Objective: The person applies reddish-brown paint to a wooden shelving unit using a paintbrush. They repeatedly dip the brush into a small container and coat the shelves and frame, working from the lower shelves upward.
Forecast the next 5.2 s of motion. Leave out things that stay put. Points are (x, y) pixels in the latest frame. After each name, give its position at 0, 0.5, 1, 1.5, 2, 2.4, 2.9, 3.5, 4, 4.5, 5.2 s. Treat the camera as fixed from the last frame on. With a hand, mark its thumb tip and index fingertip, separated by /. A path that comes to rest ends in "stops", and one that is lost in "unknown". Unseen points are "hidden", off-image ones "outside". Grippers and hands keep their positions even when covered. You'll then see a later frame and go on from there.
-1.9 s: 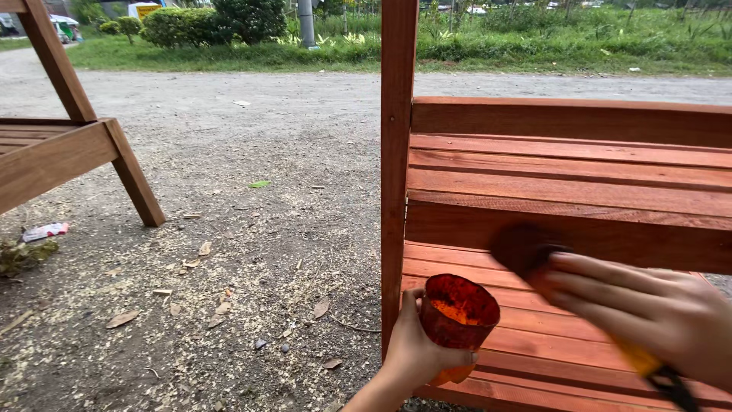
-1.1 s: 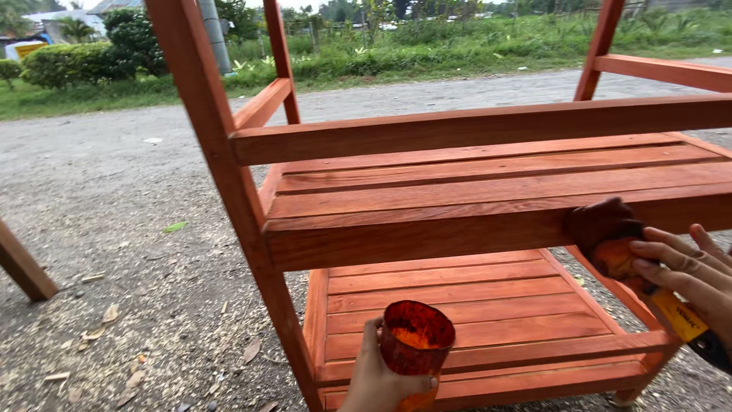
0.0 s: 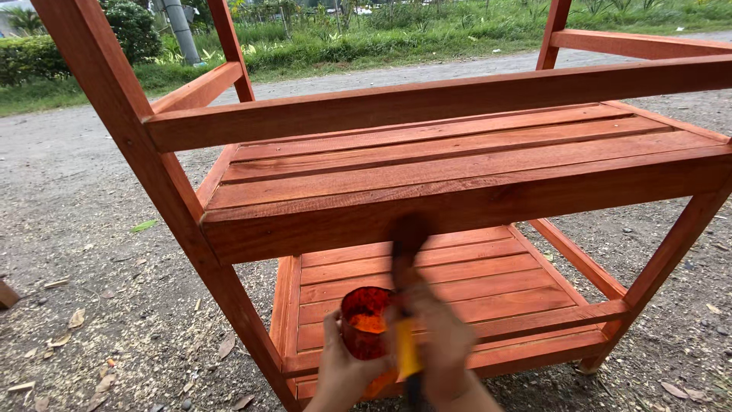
red-stained plastic paint cup: (368, 324) (381, 326) (379, 290) (365, 313) (368, 309) (368, 303) (363, 322) (388, 334) (440, 337) (541, 305) (507, 347)
paintbrush with yellow and black handle: (405, 309) (559, 263) (325, 306) (546, 270) (517, 276) (336, 329) (676, 279) (431, 372) (479, 368) (699, 274) (688, 270)
left hand: (379, 332)/(354, 305) (405, 351)/(357, 303) (379, 332)/(339, 296) (389, 338)/(336, 292) (393, 340)/(337, 290) (365, 334)/(337, 303) (388, 351)/(333, 301) (403, 369)/(358, 306) (448, 370)/(425, 302) (568, 342)/(502, 278) (534, 376)/(470, 322)
right hand: (389, 305)/(405, 286) (554, 260)/(562, 244) (331, 306)/(337, 280) (481, 256)/(497, 237) (500, 269)/(520, 243) (340, 340)/(349, 311) (645, 269)/(646, 264) (420, 386)/(409, 348) (479, 383)/(467, 364) (699, 284)/(676, 261) (686, 274)/(684, 260)

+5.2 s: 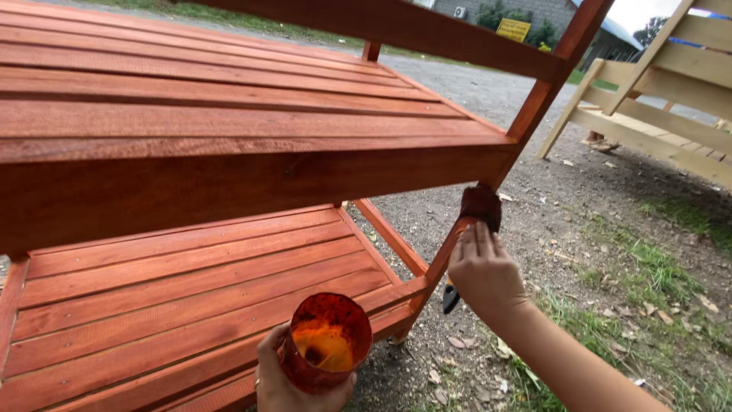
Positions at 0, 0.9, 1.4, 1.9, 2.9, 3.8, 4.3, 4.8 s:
red-stained plastic paint cup: (326, 342) (337, 353) (247, 358) (142, 408) outside outside outside hidden
paintbrush with yellow and black handle: (469, 246) (452, 273) (394, 284) (300, 347) outside outside outside outside
left hand: (351, 368)/(288, 321) (366, 383)/(298, 337) (294, 372)/(204, 364) (211, 406)/outside outside outside outside unknown
right hand: (468, 249)/(467, 237) (442, 265)/(448, 259) (382, 285)/(386, 290) (300, 360)/(302, 336) outside outside outside outside

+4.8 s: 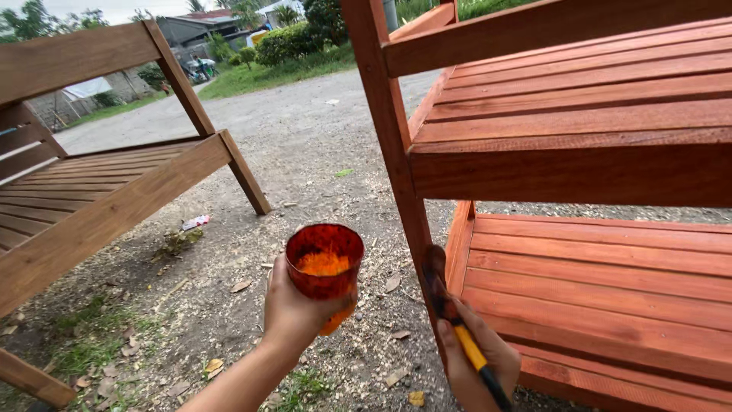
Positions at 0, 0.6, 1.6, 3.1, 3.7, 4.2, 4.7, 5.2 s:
red-stained plastic paint cup: (324, 263) (374, 309) (395, 345) (416, 352) (389, 328) (386, 322) (381, 294) (353, 303)
paintbrush with yellow and black handle: (460, 325) (499, 332) outside (420, 388) (473, 348) (466, 348) (469, 60) (451, 315)
left hand: (356, 294)/(307, 257) (405, 343)/(365, 292) (423, 377)/(389, 331) (413, 369)/(395, 323) (400, 364)/(365, 297) (398, 360)/(358, 293) (399, 323)/(349, 270) (373, 338)/(324, 286)
right hand: (444, 316)/(458, 291) (487, 326)/(492, 316) outside (407, 389)/(413, 379) (479, 346)/(456, 327) (473, 350)/(450, 323) (465, 63)/(448, 34) (463, 328)/(453, 298)

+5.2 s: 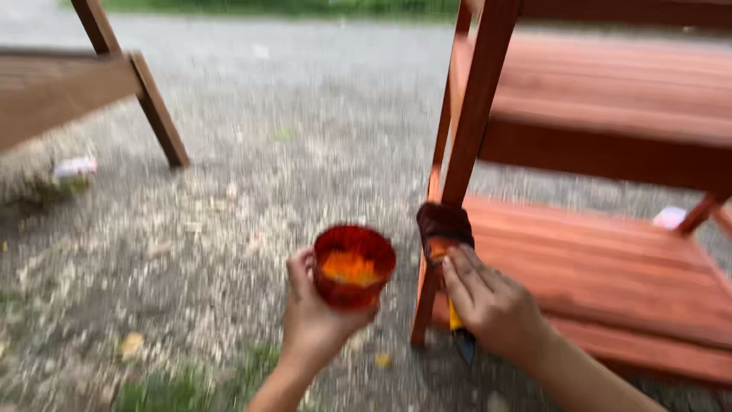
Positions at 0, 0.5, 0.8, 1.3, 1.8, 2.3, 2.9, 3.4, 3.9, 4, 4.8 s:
red-stained plastic paint cup: (351, 267) (343, 311) (353, 305) (371, 308) (380, 307) (373, 304) (373, 314) (571, 405) outside outside outside
paintbrush with yellow and black handle: (453, 278) (428, 368) (459, 343) (433, 353) (434, 349) (445, 338) (439, 369) outside outside outside outside
left hand: (375, 301)/(316, 248) (363, 347)/(322, 295) (374, 340)/(330, 290) (388, 347)/(346, 291) (394, 346)/(351, 291) (388, 346)/(341, 290) (387, 350)/(350, 293) outside/(563, 351) outside outside outside
right hand: (463, 290)/(457, 263) (425, 372)/(424, 354) (456, 348)/(457, 326) (430, 354)/(431, 341) (429, 353)/(432, 337) (448, 346)/(443, 333) (437, 377)/(431, 357) outside outside outside outside

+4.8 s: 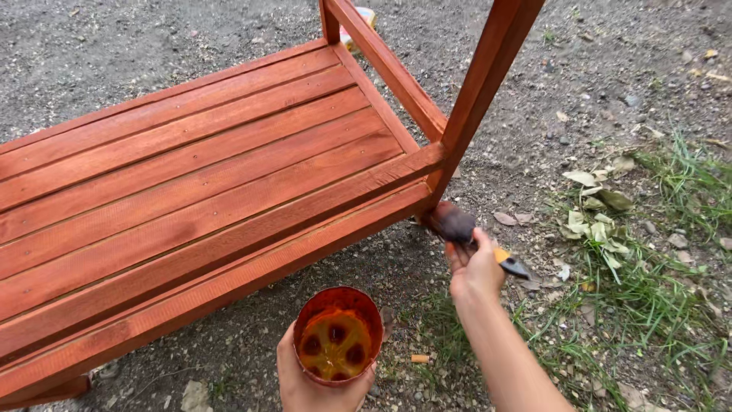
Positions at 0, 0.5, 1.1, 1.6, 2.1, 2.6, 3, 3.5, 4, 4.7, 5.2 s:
red-stained plastic paint cup: (337, 336) (330, 333) (328, 313) (341, 296) (372, 268) (384, 263) (379, 272) (396, 273) (389, 252) (377, 265) (356, 286)
paintbrush with yellow and black handle: (478, 240) (513, 192) (545, 187) (531, 201) (509, 203) (539, 206) (502, 308) (433, 309) (539, 224) outside (519, 204)
left hand: (369, 363)/(309, 310) (362, 351)/(304, 302) (360, 328)/(299, 282) (363, 314)/(298, 269) (405, 297)/(339, 229) (425, 289)/(341, 221) (406, 296)/(334, 235) (393, 275)/(383, 242) (407, 282)/(347, 226) (393, 294)/(331, 235) (377, 319)/(305, 249)
right hand: (481, 225)/(478, 227) (532, 194)/(517, 180) (556, 174)/(544, 162) (536, 196)/(533, 188) (499, 195)/(508, 177) (539, 202)/(533, 197) (466, 315)/(456, 271) (411, 310)/(408, 292) (536, 211)/(539, 212) outside (505, 200)/(512, 179)

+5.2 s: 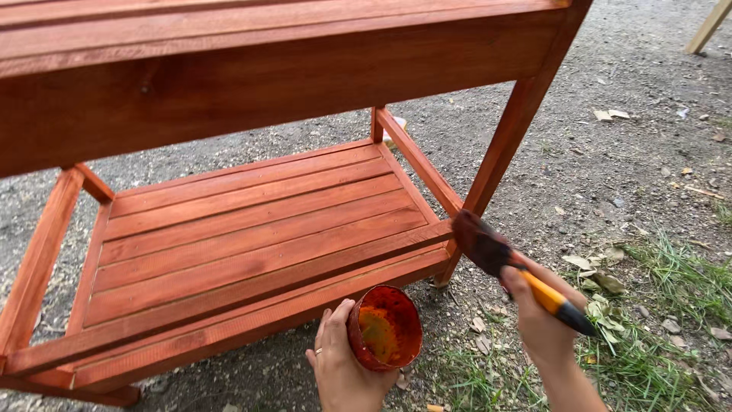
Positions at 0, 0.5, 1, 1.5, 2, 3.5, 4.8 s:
red-stained plastic paint cup: (384, 328) (331, 367) (285, 375) (243, 388) (194, 402) outside outside
paintbrush with yellow and black handle: (520, 272) (397, 277) (389, 261) (145, 354) (346, 289) outside (228, 382)
left hand: (400, 362)/(346, 292) (348, 399)/(292, 345) (304, 400)/(243, 354) (266, 382)/(209, 380) outside/(140, 395) outside outside
right hand: (509, 268)/(514, 252) (393, 284)/(389, 257) (388, 273)/(382, 255) (143, 372)/(146, 345) (327, 294)/(339, 279) outside/(214, 410) (239, 406)/(220, 383)

